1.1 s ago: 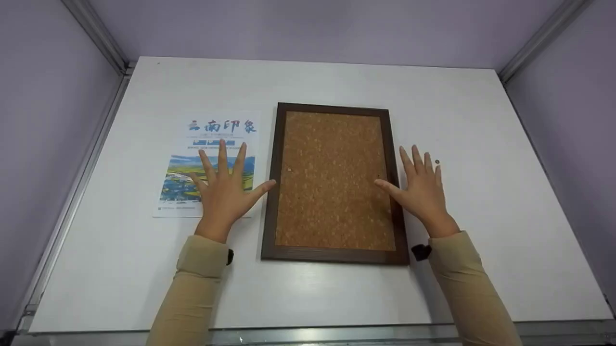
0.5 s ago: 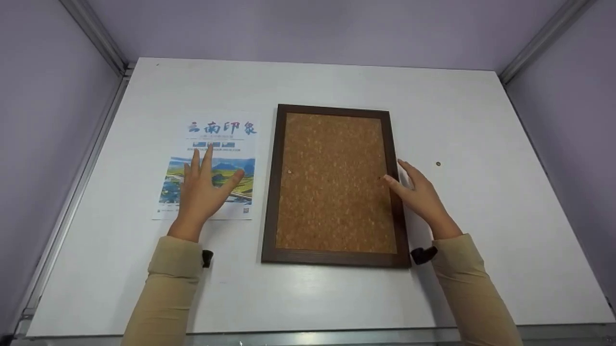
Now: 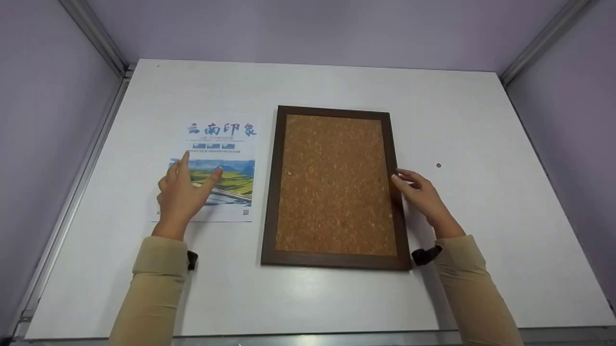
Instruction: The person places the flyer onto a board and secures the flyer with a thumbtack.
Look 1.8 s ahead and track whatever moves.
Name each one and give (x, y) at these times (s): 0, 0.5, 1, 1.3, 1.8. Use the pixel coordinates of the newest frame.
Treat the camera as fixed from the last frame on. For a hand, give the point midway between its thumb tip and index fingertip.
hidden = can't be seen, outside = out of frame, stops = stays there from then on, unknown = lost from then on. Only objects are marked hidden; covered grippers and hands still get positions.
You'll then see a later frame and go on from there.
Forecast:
left hand: (206, 160) (190, 163) (184, 175) stops
right hand: (394, 172) (392, 180) (391, 186) (390, 191) (391, 191)

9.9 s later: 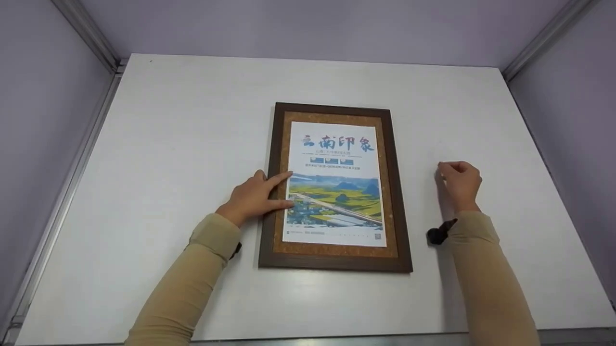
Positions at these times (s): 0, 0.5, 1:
small brass thumbtack: (440, 165) (428, 159) (386, 145)
right hand: (440, 164) (428, 156) (387, 142)

